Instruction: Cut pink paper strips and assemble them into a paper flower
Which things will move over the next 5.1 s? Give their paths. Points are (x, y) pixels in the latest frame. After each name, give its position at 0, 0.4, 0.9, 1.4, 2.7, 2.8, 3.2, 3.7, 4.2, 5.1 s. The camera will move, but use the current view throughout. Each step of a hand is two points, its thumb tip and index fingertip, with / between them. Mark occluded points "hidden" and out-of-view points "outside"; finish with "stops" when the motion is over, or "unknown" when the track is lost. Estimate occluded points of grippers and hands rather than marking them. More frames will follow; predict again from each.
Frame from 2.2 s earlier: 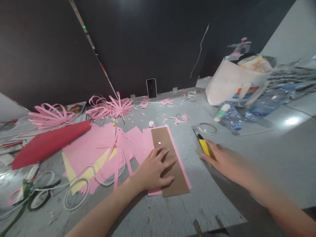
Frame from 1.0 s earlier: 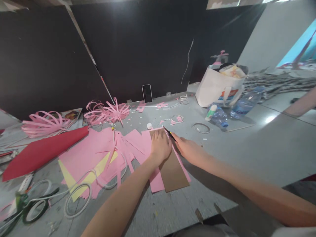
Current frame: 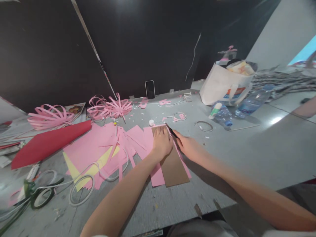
yellow utility knife: (173, 134) (173, 134) (173, 135) (174, 136) (178, 144) (179, 145) (182, 153) (188, 167) (193, 179) (207, 206)
right hand: (178, 139)/(173, 131) (178, 140)/(173, 132) (177, 142)/(173, 133) (179, 142)/(174, 133) (182, 150)/(177, 140) (183, 151)/(177, 141) (187, 163)/(181, 150) (200, 186)/(189, 166) (214, 210)/(193, 179) outside/(212, 211)

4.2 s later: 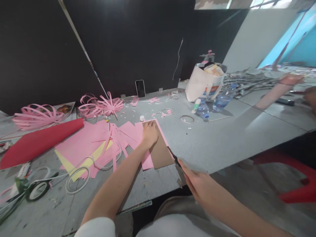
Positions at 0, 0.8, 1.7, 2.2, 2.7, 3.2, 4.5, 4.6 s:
yellow utility knife: (178, 163) (188, 181) (191, 145) stops
right hand: (191, 181)/(177, 161) (212, 209)/(189, 181) (168, 123)/(166, 126) (158, 116)/(155, 121) (155, 119)/(157, 123) stops

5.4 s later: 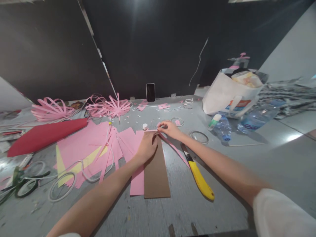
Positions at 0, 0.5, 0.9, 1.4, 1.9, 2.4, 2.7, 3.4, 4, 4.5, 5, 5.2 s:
single pink paper strip: (174, 148) (172, 154) (172, 154) (171, 155) (173, 158) (174, 159) (174, 162) (175, 159) (172, 161) stops
left hand: (156, 138)/(159, 133) (156, 132)/(156, 134) (155, 133)/(156, 134) (155, 133)/(155, 134) (156, 133)/(156, 134) (155, 133)/(156, 134) (154, 132)/(154, 133) (153, 131)/(153, 132) (150, 127)/(151, 129) (115, 132)/(113, 131) (118, 131)/(115, 133) (120, 127)/(116, 130)
right hand: (158, 128)/(158, 129) (154, 131)/(155, 131) (154, 132)/(154, 132) (154, 134)/(154, 132) (154, 133)/(154, 132) (155, 133)/(155, 132) (156, 128)/(156, 133) (154, 132)/(157, 136) stops

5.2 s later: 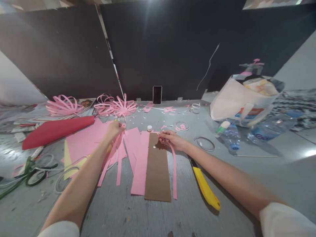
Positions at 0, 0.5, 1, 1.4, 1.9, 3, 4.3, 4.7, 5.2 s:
single pink paper strip: (175, 164) (175, 161) (179, 130) (191, 129) (179, 132) hidden hidden hidden hidden
pink paper strip flower: (118, 144) (143, 127) (159, 126) (168, 127) (164, 126) (167, 127) stops
left hand: (125, 127)/(121, 130) (149, 115)/(143, 116) (168, 112)/(167, 114) (171, 114)/(169, 116) (173, 117)/(170, 117) (175, 117)/(174, 125) stops
right hand: (159, 134)/(160, 138) (160, 128)/(159, 131) (177, 109)/(175, 114) (179, 110)/(176, 115) (175, 117)/(175, 121) stops

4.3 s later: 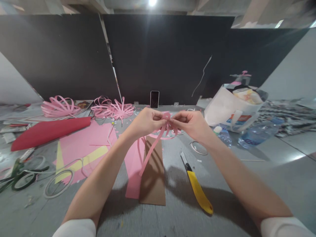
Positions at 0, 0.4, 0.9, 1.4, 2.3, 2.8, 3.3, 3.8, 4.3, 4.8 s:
pink paper strip flower: (162, 129) (162, 130) (162, 130) (159, 124) (148, 119) (148, 119) (148, 120) (150, 121) (152, 120) (151, 129)
left hand: (171, 121)/(169, 128) (171, 121)/(170, 128) (172, 121)/(170, 128) (166, 114)/(165, 120) (155, 106)/(153, 111) (156, 106)/(153, 111) (156, 107)/(153, 111) (157, 109)/(155, 115) (161, 108)/(157, 115) (160, 112)/(158, 115)
right hand: (168, 121)/(169, 124) (168, 121)/(169, 124) (168, 121)/(169, 125) (162, 130)/(157, 130) (162, 122)/(149, 131) (160, 124)/(148, 132) (158, 125)/(146, 133) (159, 127)/(150, 132) (155, 138)/(152, 132) (155, 139)/(140, 140)

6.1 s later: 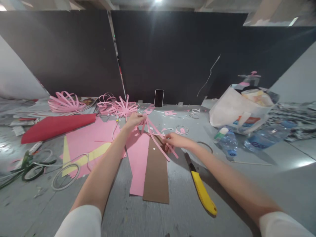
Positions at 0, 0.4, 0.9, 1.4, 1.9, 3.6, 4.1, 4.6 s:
pink paper strip flower: (149, 130) (146, 127) (142, 124) (139, 122) (122, 121) hidden (122, 130) (122, 131)

